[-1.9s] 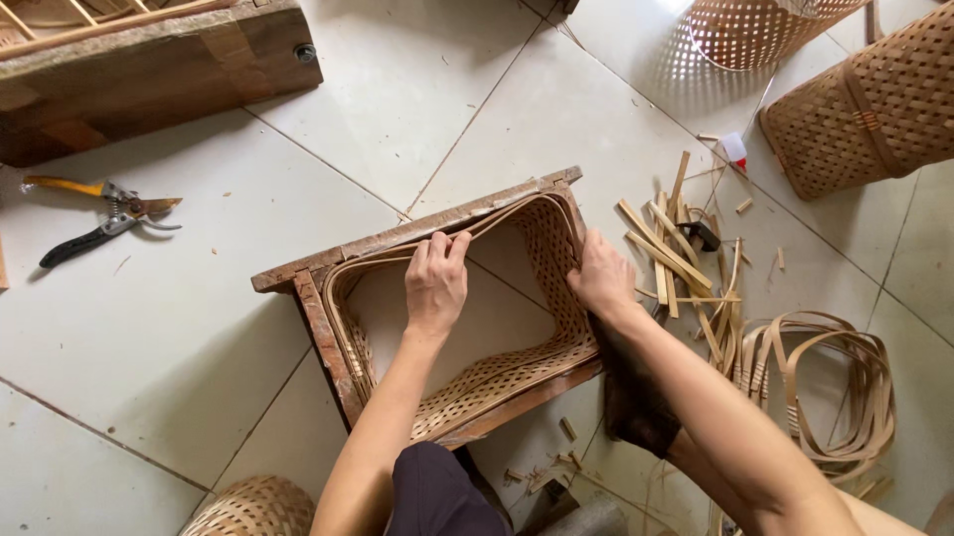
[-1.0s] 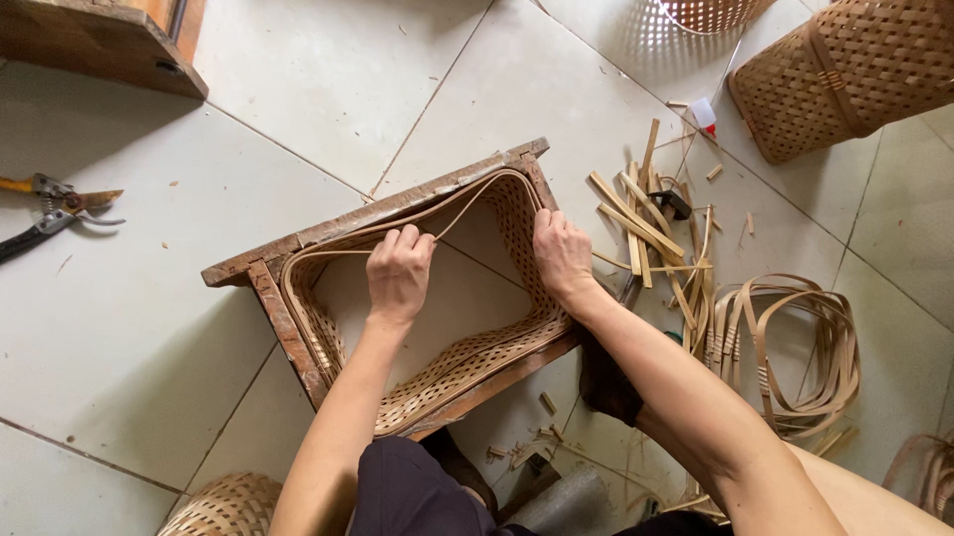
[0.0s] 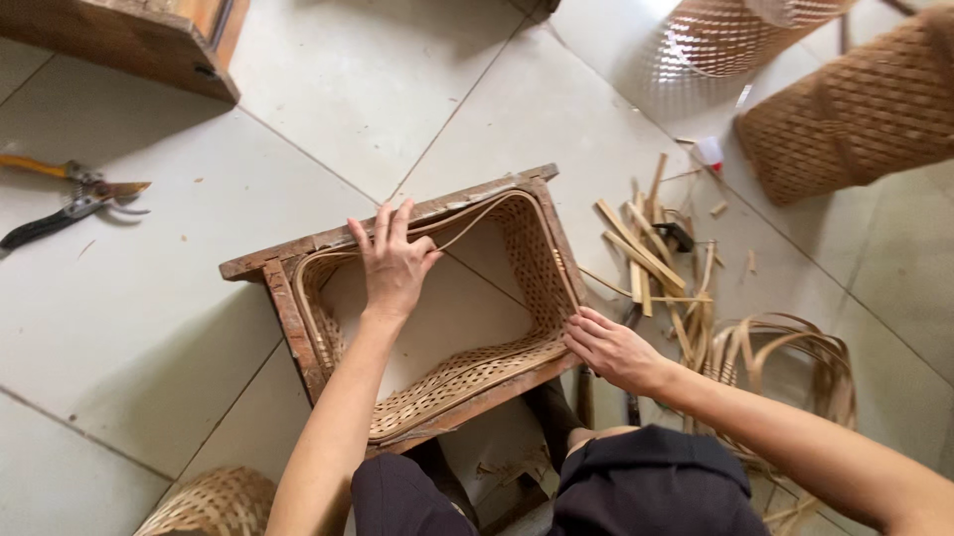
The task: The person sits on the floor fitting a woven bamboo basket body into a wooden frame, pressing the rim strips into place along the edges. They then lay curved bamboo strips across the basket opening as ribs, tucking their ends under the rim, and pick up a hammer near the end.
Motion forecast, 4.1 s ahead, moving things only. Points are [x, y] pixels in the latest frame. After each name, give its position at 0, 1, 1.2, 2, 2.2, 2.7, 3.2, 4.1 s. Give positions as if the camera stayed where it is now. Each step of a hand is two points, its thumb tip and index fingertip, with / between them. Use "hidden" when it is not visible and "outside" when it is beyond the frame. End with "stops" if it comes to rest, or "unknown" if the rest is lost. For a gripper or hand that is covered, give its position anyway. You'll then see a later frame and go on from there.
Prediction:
woven bamboo basket body: [435, 316] [437, 316] [436, 313] [437, 311] [429, 316] [428, 317] [439, 303] [437, 289]
bamboo rim hoop: [435, 313] [454, 249] [454, 248] [462, 255] [457, 273] [461, 277] [442, 273] [431, 260]
left hand: [438, 255]/[429, 249] [461, 242]/[416, 210] [461, 240]/[417, 211] [454, 251]/[421, 215] [474, 355]/[467, 340] [481, 382]/[474, 376] [489, 418]/[477, 361] [490, 402]/[484, 364]
right hand: [589, 357]/[567, 331] [442, 420]/[451, 398] [435, 414]/[443, 395] [461, 396]/[463, 373] [559, 364]/[558, 348] [564, 369]/[567, 351] [348, 347]/[360, 347] [307, 353]/[333, 345]

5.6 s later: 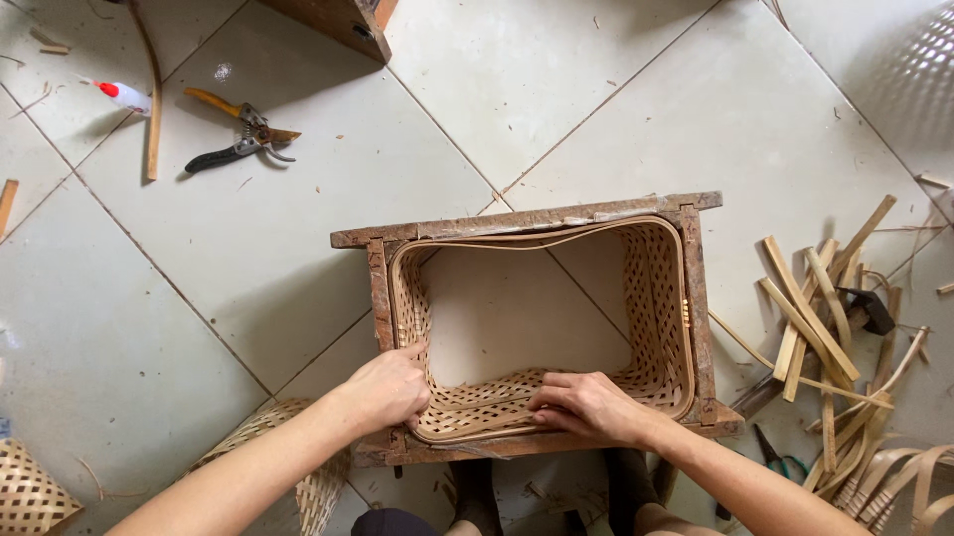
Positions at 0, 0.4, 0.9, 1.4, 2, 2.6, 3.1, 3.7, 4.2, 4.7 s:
woven bamboo basket body: [540, 331] [554, 326] [539, 341] [550, 297] stops
bamboo rim hoop: [540, 329] [553, 326] [539, 339] [549, 294] [549, 294] [549, 294] [549, 294] [549, 294] [549, 294] [579, 317]
knife with wooden handle: [706, 461] [706, 461] [706, 461] [706, 461] [706, 461] [706, 461] [706, 461] [741, 469] [713, 403] [680, 382]
left hand: [411, 420]/[402, 410] [483, 465]/[494, 420] [545, 463]/[553, 407] [441, 390]/[463, 331] [575, 380]/[567, 331] [511, 413]/[546, 370] [556, 366]/[570, 320] [521, 369]/[530, 332] [648, 233]/[616, 230] [678, 248]/[644, 250]
right hand: [537, 419]/[537, 408] [545, 430]/[536, 412] [501, 347]/[492, 329] [864, 397]/[861, 386] [762, 389]/[762, 378] [755, 437]/[732, 419] [707, 455]/[713, 445] [701, 397]/[715, 387] [676, 307]/[688, 308] [670, 300]/[672, 297]

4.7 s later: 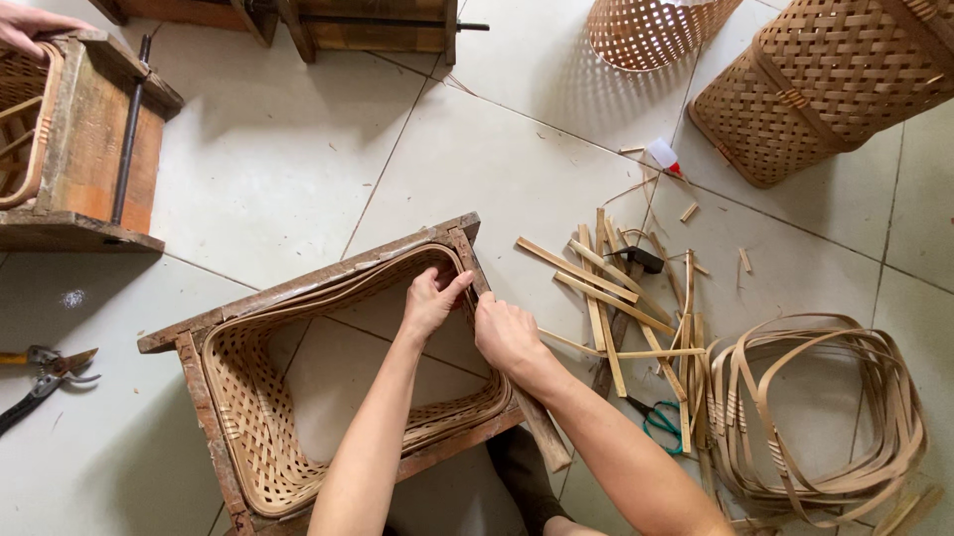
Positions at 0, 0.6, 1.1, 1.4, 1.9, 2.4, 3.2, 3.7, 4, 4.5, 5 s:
rectangular wooden frame: [346, 375] [346, 375] [346, 375] [346, 375] [346, 375] [346, 375] [335, 372] [311, 368] [366, 402] [372, 404] [319, 466]
woven bamboo basket body: [350, 381] [350, 381] [350, 381] [350, 381] [350, 381] [350, 381] [332, 375] [310, 365] [368, 400] [374, 401] [329, 457]
bamboo rim hoop: [350, 378] [355, 378] [356, 377] [356, 375] [355, 374] [356, 374] [332, 372] [309, 361] [367, 397] [372, 398] [328, 454]
knife with wooden handle: [514, 380] [540, 356] [554, 341] [555, 339] [577, 433] [573, 413] [607, 482] [564, 429] stops
wide curved bamboo strip: hidden hidden hidden hidden hidden hidden hidden [661, 338] [673, 339] [689, 244] [349, 353]
left hand: [471, 274]/[453, 286] [467, 276]/[463, 285] [464, 280]/[462, 278] [466, 279]/[462, 275] [489, 316]/[458, 284] [489, 319]/[471, 286] [471, 439]/[475, 396] [406, 461]/[415, 450] [449, 500]/[446, 499] [481, 410]/[477, 392] [465, 398]/[456, 373]
right hand: [489, 316]/[491, 312] [478, 304]/[488, 307] [483, 304]/[495, 320] [484, 304]/[495, 318] [516, 365]/[528, 363] [510, 355]/[521, 363] [573, 422]/[577, 418] [644, 337]/[646, 324] [667, 342]/[669, 328] [692, 191]/[691, 187] [240, 353]/[270, 339]

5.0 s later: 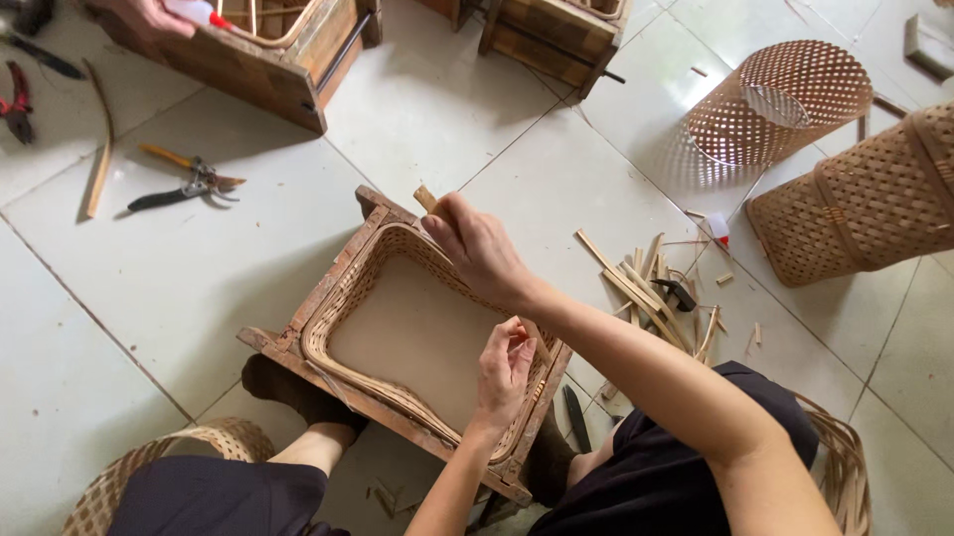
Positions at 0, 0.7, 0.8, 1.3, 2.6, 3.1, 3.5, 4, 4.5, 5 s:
wide curved bamboo strip: [477, 261] [471, 265] [470, 266] [471, 261] [451, 290] [451, 293] [463, 287] [459, 312] [453, 288] [453, 288]
thin curved bamboo strip: hidden hidden hidden hidden hidden hidden hidden [633, 318] [607, 334] [517, 303]
left hand: [535, 337]/[530, 319] [535, 341]/[533, 338] [535, 340]/[533, 339] [535, 340]/[531, 339] [509, 337]/[504, 331] [509, 337]/[504, 330] [510, 328]/[510, 333] [495, 418]/[495, 403] [472, 449]/[469, 432] [545, 388]/[541, 357]
right hand: [429, 217]/[441, 221] [433, 228]/[441, 232] [433, 228]/[442, 232] [436, 228]/[445, 233] [408, 268]/[408, 258] [409, 272]/[407, 262] [415, 269]/[408, 254] [635, 337]/[642, 334] [590, 333]/[586, 330] [505, 253]/[492, 254]

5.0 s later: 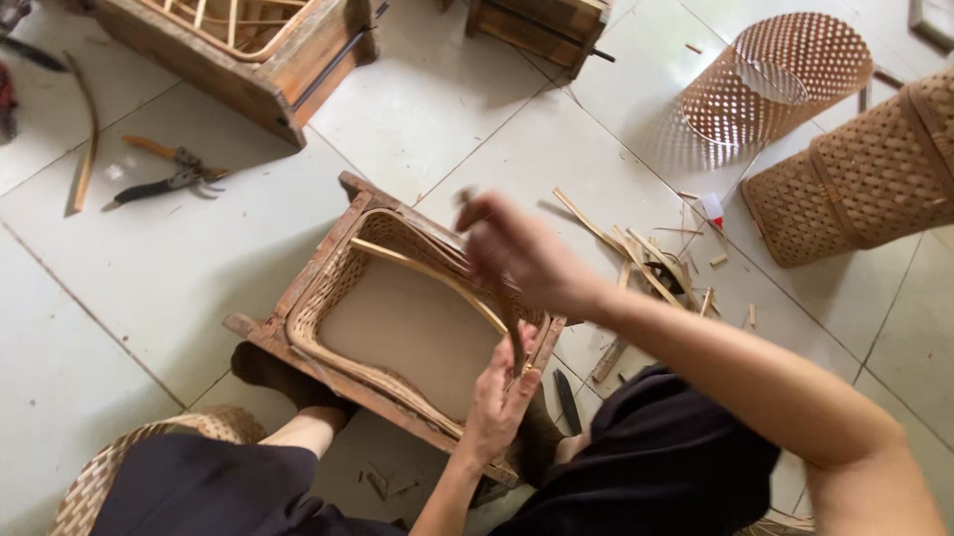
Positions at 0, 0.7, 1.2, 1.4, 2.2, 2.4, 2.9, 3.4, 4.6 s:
rectangular wooden frame: [410, 328] [410, 328] [410, 328] [410, 328] [416, 311] [413, 274] [411, 278] [405, 289] [434, 292]
woven bamboo basket body: [413, 328] [413, 328] [413, 328] [413, 328] [419, 308] [416, 271] [412, 276] [408, 287] [439, 290]
bamboo rim hoop: [413, 325] [413, 325] [413, 325] [413, 325] [419, 305] [416, 268] [412, 273] [409, 285] [439, 288]
hammer with wooden handle: [634, 320] [634, 320] [634, 320] [634, 320] [634, 320] [634, 320] [634, 320] [637, 339] [643, 352]
thin curved bamboo strip: [499, 283] [439, 312] [425, 321] [426, 321] [439, 273] stops
left hand: [531, 368]/[527, 338] [503, 358]/[496, 343] [463, 338]/[462, 330] [461, 339]/[454, 325] [376, 200]/[380, 201] [347, 219]/[342, 208] [387, 382]/[406, 329] [399, 398]/[412, 345] [465, 391]/[460, 353]
right hand: [484, 233]/[472, 234] [376, 277]/[390, 269] [360, 292]/[352, 277] [353, 292]/[346, 279] [480, 425]/[473, 394] [489, 381]/[482, 356] [602, 289]/[602, 276] [617, 344]/[639, 332] [580, 351]/[552, 317]

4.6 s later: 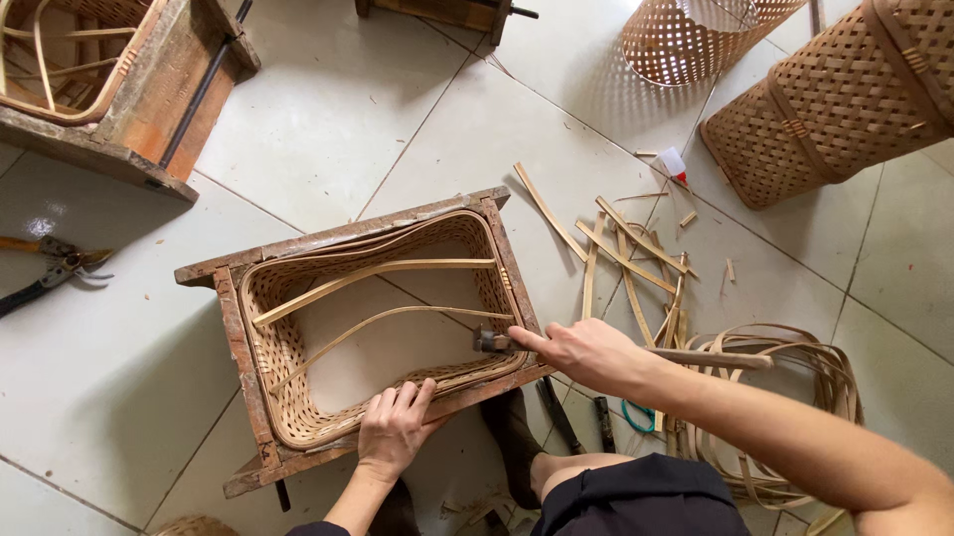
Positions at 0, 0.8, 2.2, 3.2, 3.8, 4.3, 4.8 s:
hammer with wooden handle: [619, 351] [608, 393] [614, 417] stops
short bamboo strip: [549, 213] [549, 213] [628, 225] [469, 313] [473, 311] stops
left hand: [441, 418]/[427, 379] [436, 426]/[427, 382] [452, 431]/[442, 396] [414, 273]/[406, 251] [413, 262]/[405, 252] [415, 296]/[410, 285] [397, 255]/[397, 243]
right hand: [553, 357]/[516, 326] [583, 392]/[585, 356] [644, 173]/[629, 176] [441, 228]/[443, 239] [435, 225]/[442, 230] stops

